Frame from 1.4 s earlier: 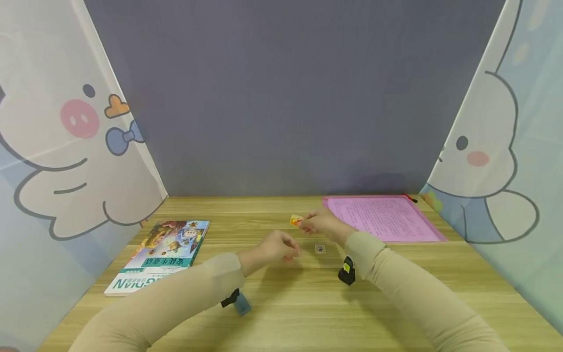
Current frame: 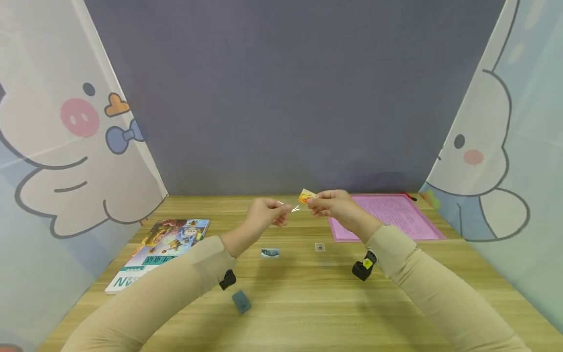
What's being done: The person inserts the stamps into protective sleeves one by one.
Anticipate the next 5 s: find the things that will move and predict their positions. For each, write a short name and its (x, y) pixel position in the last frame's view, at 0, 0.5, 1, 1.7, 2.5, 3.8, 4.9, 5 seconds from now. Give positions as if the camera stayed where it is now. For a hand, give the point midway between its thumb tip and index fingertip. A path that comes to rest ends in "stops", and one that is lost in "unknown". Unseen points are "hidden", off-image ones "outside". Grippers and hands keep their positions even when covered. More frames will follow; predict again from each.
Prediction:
yellow and orange stamp: (307, 197) (307, 197) (305, 197) (303, 200) (301, 205) stops
right hand: (308, 204) (308, 204) (307, 203) (305, 207) (303, 213) (303, 215) (298, 207) (298, 205)

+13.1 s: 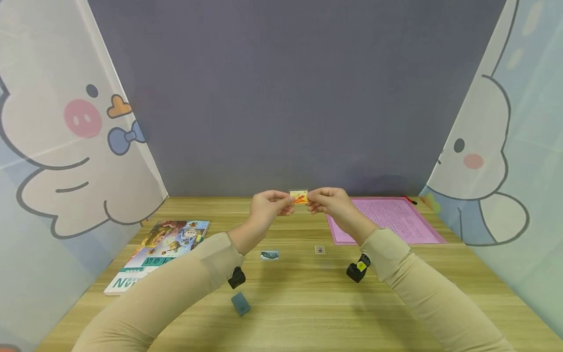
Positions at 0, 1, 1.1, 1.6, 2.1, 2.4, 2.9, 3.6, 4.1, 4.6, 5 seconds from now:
yellow and orange stamp: (299, 198) (298, 208) (298, 210) (298, 218) (297, 233) (296, 241) (298, 250) stops
clear plastic stamp sleeve: (298, 197) (297, 208) (297, 210) (297, 218) (296, 232) (296, 241) (297, 250) stops
left hand: (292, 198) (291, 209) (290, 212) (290, 222) (288, 236) (287, 245) (290, 253) (288, 256) (288, 257) (288, 251) (308, 260)
right hand: (305, 198) (305, 212) (305, 213) (304, 221) (303, 237) (303, 247) (303, 255) (303, 257) (304, 258) (309, 243) (317, 242)

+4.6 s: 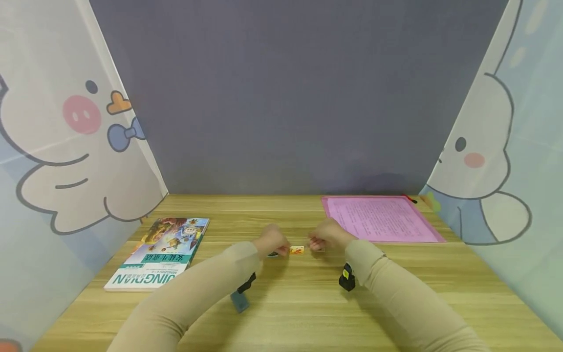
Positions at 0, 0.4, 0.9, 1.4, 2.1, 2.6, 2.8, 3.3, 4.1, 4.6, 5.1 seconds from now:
small beige stamp: (319, 248) (319, 248) hidden hidden (319, 243) (319, 234) (319, 227) (322, 211) (316, 199) (313, 193) (312, 193)
clear plastic stamp sleeve: hidden hidden hidden hidden hidden (320, 263) (318, 256) (315, 228) (302, 207) (299, 200) (299, 199)
left hand: (287, 249) (307, 258) (324, 269) (324, 277) (326, 279) (322, 269) (319, 262) (317, 238) (303, 211) (300, 204) (301, 204)
right hand: (308, 241) (317, 240) (321, 251) (322, 254) (322, 252) (320, 237) (321, 228) (324, 211) (318, 201) (313, 195) (313, 194)

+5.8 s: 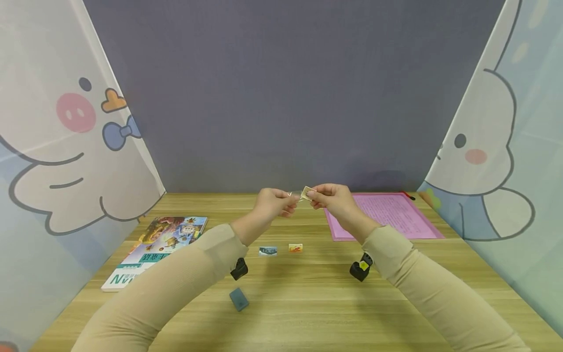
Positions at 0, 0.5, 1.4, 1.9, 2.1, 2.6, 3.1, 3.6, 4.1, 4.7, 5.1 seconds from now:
small beige stamp: (307, 194) (305, 196) (305, 196) (304, 197) (304, 196) (302, 197) (301, 197) (299, 198) (298, 197) (295, 198) (294, 199)
right hand: (308, 195) (306, 197) (304, 198) (303, 200) (303, 199) (302, 201) (302, 198) (305, 199) (303, 200) (300, 200) (298, 201)

